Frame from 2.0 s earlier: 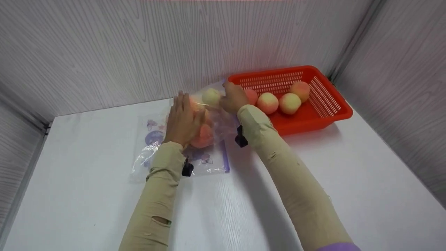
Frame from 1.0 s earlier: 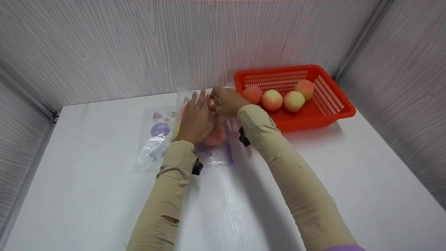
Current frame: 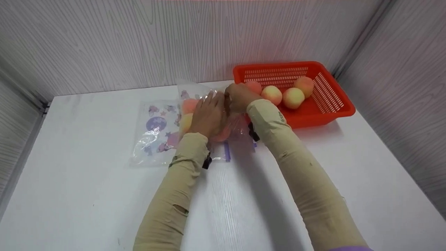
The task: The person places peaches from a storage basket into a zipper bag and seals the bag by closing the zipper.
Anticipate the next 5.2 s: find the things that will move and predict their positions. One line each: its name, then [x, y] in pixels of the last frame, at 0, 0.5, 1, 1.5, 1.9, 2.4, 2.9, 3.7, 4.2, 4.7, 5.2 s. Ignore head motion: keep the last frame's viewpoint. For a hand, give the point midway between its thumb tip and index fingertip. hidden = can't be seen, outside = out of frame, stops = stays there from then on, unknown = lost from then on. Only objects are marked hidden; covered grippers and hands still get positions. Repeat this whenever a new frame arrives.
printed zipper bag with purple seal: [177, 132] [177, 132] [177, 132] [177, 138] [176, 140] [162, 148] [142, 161] [122, 172] [118, 172] stops
left hand: [223, 99] [214, 104] [167, 118] [163, 140] [159, 146] [143, 159] [134, 168] [177, 163] [168, 163] [166, 154] [163, 164]
right hand: [224, 100] [217, 107] [211, 102] [200, 121] [201, 122] [203, 121] [201, 122] [213, 125] [220, 126] [227, 122] [229, 121]

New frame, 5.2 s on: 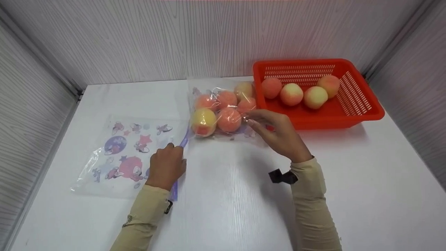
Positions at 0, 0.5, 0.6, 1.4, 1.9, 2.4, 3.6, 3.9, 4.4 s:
printed zipper bag with purple seal: [135, 156] [126, 160] [124, 160] [182, 144] [197, 146] [200, 150] [210, 152] [204, 149] [202, 149]
left hand: [178, 154] [164, 151] [162, 147] [216, 130] [231, 125] [223, 125] [207, 124] [216, 125] [218, 126]
right hand: [243, 117] [244, 117] [245, 117] [224, 125] [228, 121] [232, 123] [251, 126] [261, 116] [297, 69]

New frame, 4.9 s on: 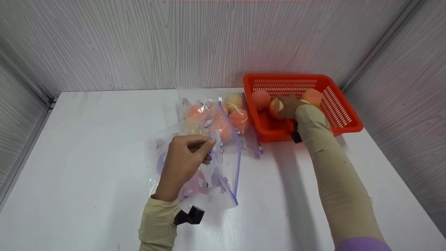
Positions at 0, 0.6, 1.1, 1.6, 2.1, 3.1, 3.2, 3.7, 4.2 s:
pink and yellow peach: hidden [276, 114] [282, 98] [254, 117] [234, 132] [236, 137] [236, 137] [203, 169] [195, 181]

